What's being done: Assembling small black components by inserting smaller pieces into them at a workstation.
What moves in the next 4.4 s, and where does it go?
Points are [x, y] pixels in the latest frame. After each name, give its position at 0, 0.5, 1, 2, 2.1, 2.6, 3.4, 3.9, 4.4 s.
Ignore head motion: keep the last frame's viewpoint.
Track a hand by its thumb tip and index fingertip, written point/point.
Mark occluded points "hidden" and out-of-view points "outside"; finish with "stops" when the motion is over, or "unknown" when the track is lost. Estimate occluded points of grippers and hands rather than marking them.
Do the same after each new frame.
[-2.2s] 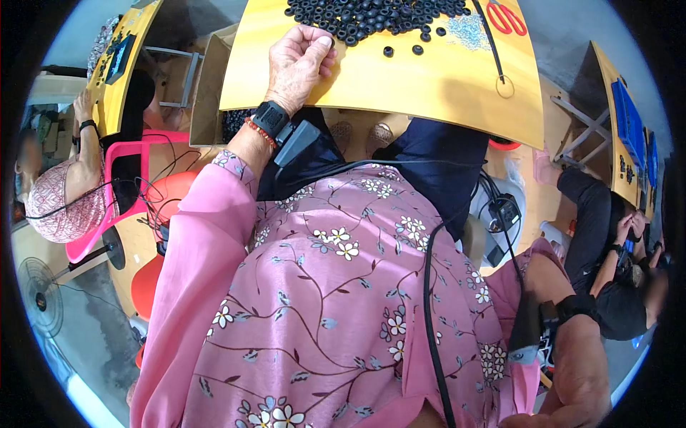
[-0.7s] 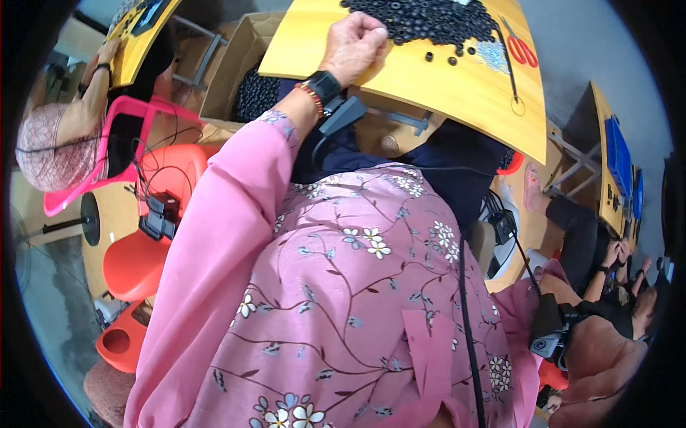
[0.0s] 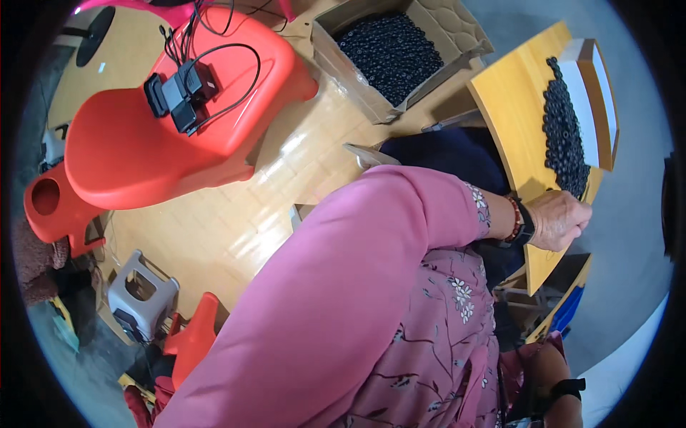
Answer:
tiny silver metal washer: hidden hidden hidden hidden hidden hidden [560, 210] [549, 198] hidden
left hand: [578, 225]/[577, 220] [569, 209]/[566, 204] [551, 190]/[553, 191] [542, 186]/[540, 185] [542, 186]/[540, 185] [539, 186]/[540, 185] [543, 192]/[547, 185] stops
right hand: [531, 425]/[512, 421] [554, 391]/[524, 392] [605, 261]/[593, 236] [557, 219]/[555, 217] [554, 223]/[553, 222] [554, 221]/[554, 220] [564, 215]/[564, 211] [550, 204]/[553, 200] [542, 202]/[549, 192]

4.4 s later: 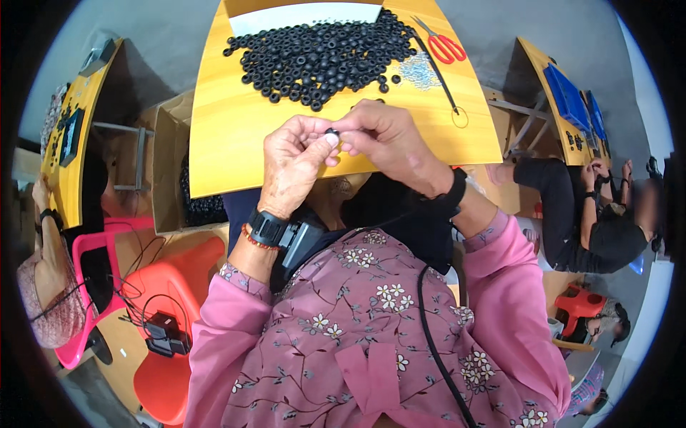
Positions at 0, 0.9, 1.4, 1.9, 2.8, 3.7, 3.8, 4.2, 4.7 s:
right hand: [346, 137]/[335, 125] [401, 91]/[397, 87] [375, 89]/[369, 82] [363, 96]/[364, 92] [355, 120]/[344, 116] [348, 129]/[341, 117] [347, 130]/[341, 119] stops

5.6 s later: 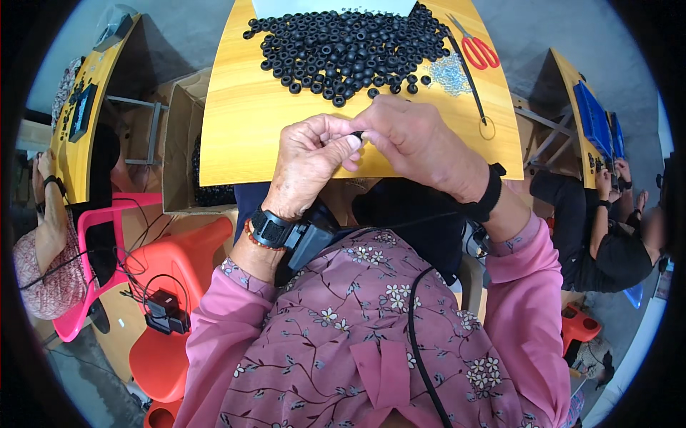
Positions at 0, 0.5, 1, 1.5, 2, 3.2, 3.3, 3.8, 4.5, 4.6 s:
right hand: [371, 136]/[362, 126] [370, 154]/[362, 126] [362, 156]/[363, 128] [358, 158]/[357, 130] [362, 154]/[368, 131] [357, 153]/[371, 137] [355, 149]/[368, 134] [352, 148]/[366, 134] [353, 152]/[361, 133] [353, 151]/[357, 130]

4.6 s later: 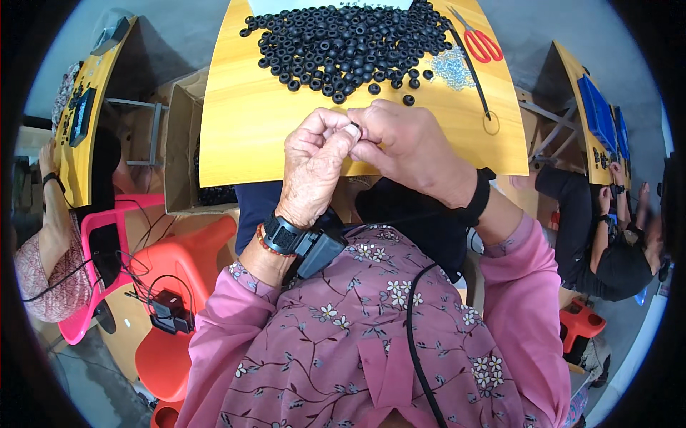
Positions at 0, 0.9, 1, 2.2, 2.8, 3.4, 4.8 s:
black plastic ring: [356, 127] [360, 129] [360, 129] [216, 93] hidden hidden hidden
small black plastic insert: [358, 128] [362, 128] [362, 128] [217, 92] hidden hidden hidden
black plastic ring: [428, 74] [428, 74] [428, 74] [428, 74] [427, 71] [422, 114] [384, 137]
left hand: [350, 130]/[354, 129] [357, 132]/[362, 137] [359, 132]/[363, 138] [217, 102]/[213, 95] [167, 139]/[162, 139] [384, 128]/[383, 101] [382, 145]/[387, 134]
right hand: [354, 148]/[358, 126] [364, 148]/[383, 133] [364, 150]/[382, 135] [457, 98]/[456, 91] [428, 73]/[430, 68] [436, 116]/[415, 108] [427, 70]/[426, 73]

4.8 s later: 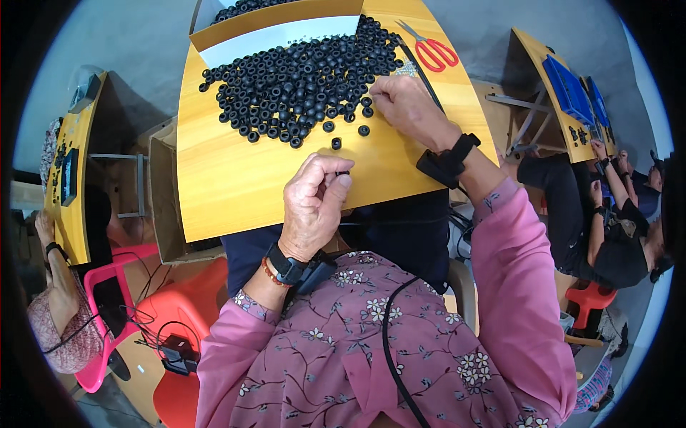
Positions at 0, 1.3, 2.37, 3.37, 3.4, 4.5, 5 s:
black plastic ring: [343, 173] [340, 168] [331, 166] stops
small black plastic insert: hidden hidden hidden [333, 117] [332, 116] [359, 105] [353, 142]
left hand: [344, 180]/[347, 169] [344, 172]/[337, 164] [337, 168]/[333, 158] [333, 167]/[329, 156] [334, 167]/[330, 157] [337, 168]/[335, 157] [336, 168]/[335, 157]
right hand: [380, 94]/[381, 97] [351, 163]/[343, 154] [354, 146]/[358, 129] [352, 118]/[345, 107] [350, 118]/[343, 107] [362, 107]/[361, 106] [364, 143]/[349, 133]

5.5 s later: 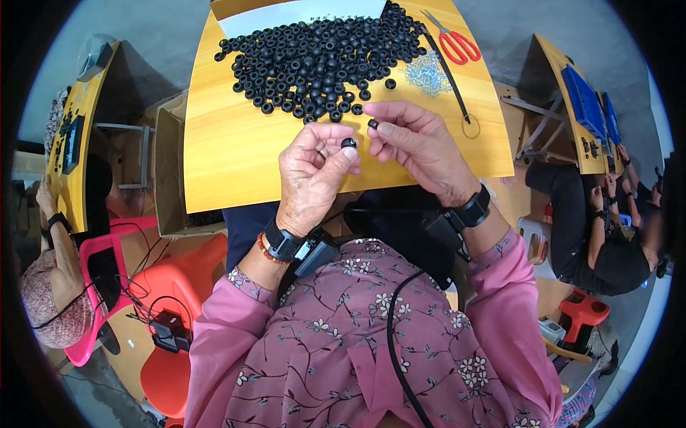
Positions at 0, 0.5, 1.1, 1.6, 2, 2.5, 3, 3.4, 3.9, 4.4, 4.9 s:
black plastic ring: [348, 143] [351, 143] [353, 144] [356, 147] [354, 147] [360, 152] [357, 144] [358, 147] [360, 147] [352, 143] [352, 146]
small black plastic insert: [373, 124] [374, 129] [362, 137] [362, 142] [358, 145] [362, 152] [359, 145] [360, 147] [362, 148] [354, 144] hidden
left hand: [352, 148]/[350, 132] [352, 147]/[349, 133] [353, 150]/[352, 136] [354, 150]/[355, 137] [353, 148]/[355, 134] [354, 149]/[359, 141] [351, 145]/[355, 140] [351, 142]/[354, 139] [356, 148]/[360, 147] [350, 141]/[354, 145] [343, 139]/[348, 142]
right hand: [385, 127]/[370, 114] [379, 133]/[372, 120] [369, 141]/[362, 129] [369, 145]/[363, 133] [364, 148]/[361, 137] [368, 154]/[358, 141] [367, 165]/[362, 134] [354, 168]/[365, 145] [361, 170]/[362, 141] [356, 163]/[354, 139] [353, 161]/[352, 136]

